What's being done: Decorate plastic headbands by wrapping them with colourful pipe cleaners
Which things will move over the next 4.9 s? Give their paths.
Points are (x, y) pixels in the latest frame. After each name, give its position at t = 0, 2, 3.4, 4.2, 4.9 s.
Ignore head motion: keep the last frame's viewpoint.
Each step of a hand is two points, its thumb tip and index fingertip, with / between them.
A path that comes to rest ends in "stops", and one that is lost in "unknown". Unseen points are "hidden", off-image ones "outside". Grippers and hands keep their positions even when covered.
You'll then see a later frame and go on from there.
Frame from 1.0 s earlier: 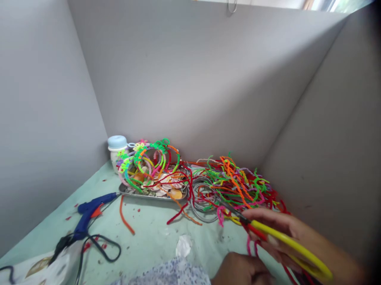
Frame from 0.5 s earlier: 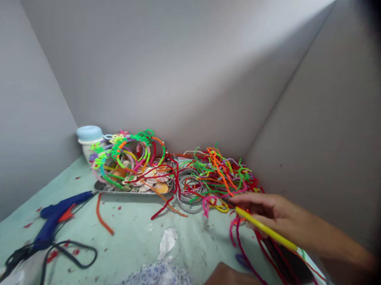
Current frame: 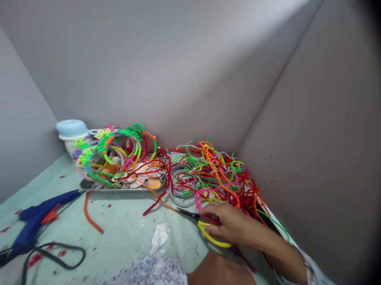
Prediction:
scissors with yellow and red handles: (205, 222) (207, 210) stops
thin grey plastic headband: hidden (215, 163) (243, 150) (221, 169) (212, 198)
left hand: outside (249, 273)/(254, 272) (214, 204)/(215, 199) (204, 203)/(204, 204) (200, 228)/(199, 234)
right hand: (211, 227)/(201, 221) (221, 178)/(217, 186) (271, 175)/(266, 198) (245, 196)/(238, 206) (263, 191)/(255, 191)

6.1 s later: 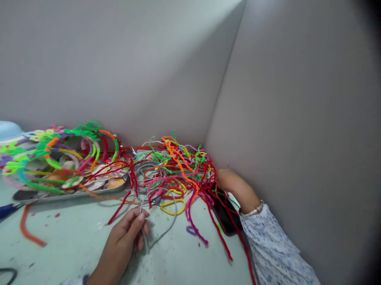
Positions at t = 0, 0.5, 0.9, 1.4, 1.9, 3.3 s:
long red pipe cleaner: hidden hidden hidden hidden (208, 162) (209, 154)
right hand: (211, 180)/(212, 179) (205, 166)/(199, 163) (217, 160)/(212, 159) (205, 179)/(204, 176) (210, 161)/(209, 164) (211, 151)/(215, 145)

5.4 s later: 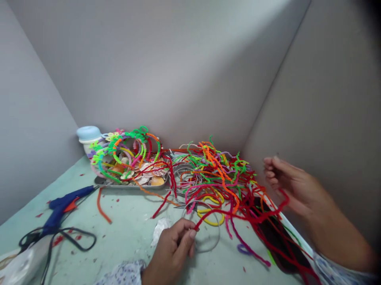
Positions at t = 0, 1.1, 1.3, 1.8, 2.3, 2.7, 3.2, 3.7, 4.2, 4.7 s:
long red pipe cleaner: (245, 219) (232, 189) (234, 191) (239, 197) (241, 203) (238, 198) (231, 201) (240, 220) (241, 198) (245, 191)
left hand: (194, 230)/(197, 236) (194, 224)/(196, 231) (198, 227)/(200, 229) (197, 229)/(201, 244) (200, 236)/(201, 258) (196, 228)/(196, 249) (196, 228)/(196, 249) (195, 226)/(196, 243) (189, 218)/(189, 233) (188, 218)/(188, 230)
right hand: (271, 162)/(265, 163) (277, 163)/(275, 159) (277, 158)/(275, 158) (284, 155)/(284, 160) (284, 156)/(284, 164) (282, 155)/(285, 166) (269, 161)/(262, 166) (212, 236)/(204, 232) (245, 198)/(240, 199) (251, 189)/(247, 190)

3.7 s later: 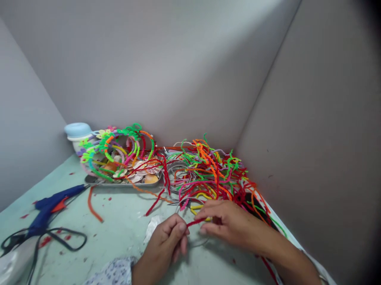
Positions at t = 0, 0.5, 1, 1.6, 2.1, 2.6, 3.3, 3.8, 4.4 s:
thin grey plastic headband: (192, 199) (197, 199) (197, 200) (194, 200) (191, 200) (188, 195) (187, 181) (209, 178) (203, 173)
long red pipe cleaner: (229, 214) (231, 193) (235, 186) (215, 185) (243, 165) (247, 217) (242, 204) (246, 208) (235, 211)
left hand: (186, 222)/(187, 238) (181, 214)/(181, 229) (180, 214)/(180, 225) (181, 210)/(180, 222) (175, 208)/(173, 206) (182, 211)/(178, 204) (189, 192)/(185, 186) (191, 198)/(192, 195) (193, 201)/(191, 199)
right hand: (202, 230)/(195, 227) (235, 194)/(230, 194) (240, 184)/(237, 185) (195, 226)/(190, 219) (194, 204)/(195, 206) (188, 219)/(189, 218) (190, 207)/(189, 210) (198, 198)/(199, 201) (196, 199)/(192, 200)

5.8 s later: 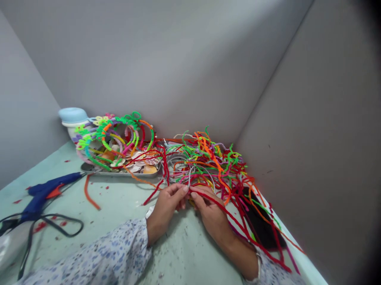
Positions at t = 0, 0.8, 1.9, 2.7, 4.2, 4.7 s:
thin grey plastic headband: (196, 167) (204, 166) (208, 176) (198, 198) (194, 213) (196, 219)
long red pipe cleaner: (237, 224) (236, 210) (232, 221) (229, 215) (231, 251) (235, 238)
left hand: (189, 187)/(190, 194) (190, 190)/(191, 189) (189, 190)/(186, 184) (190, 189)/(187, 186) (190, 187)/(186, 187) (192, 192)/(191, 191)

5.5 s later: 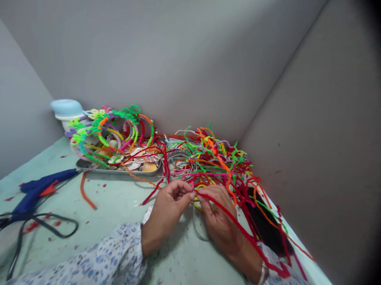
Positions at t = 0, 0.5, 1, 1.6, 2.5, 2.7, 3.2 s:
thin grey plastic headband: (199, 236) (200, 244) (201, 254) (209, 264) (221, 274) (217, 278) (204, 270)
long red pipe cleaner: (247, 236) (245, 229) (247, 228) (257, 224) (250, 127) (237, 133) (259, 207)
left hand: (197, 193)/(192, 191) (196, 196)/(195, 193) (195, 198)/(197, 197) (196, 203)/(201, 199) (201, 204)/(204, 196) (199, 202)/(202, 193) (196, 193)/(194, 194)

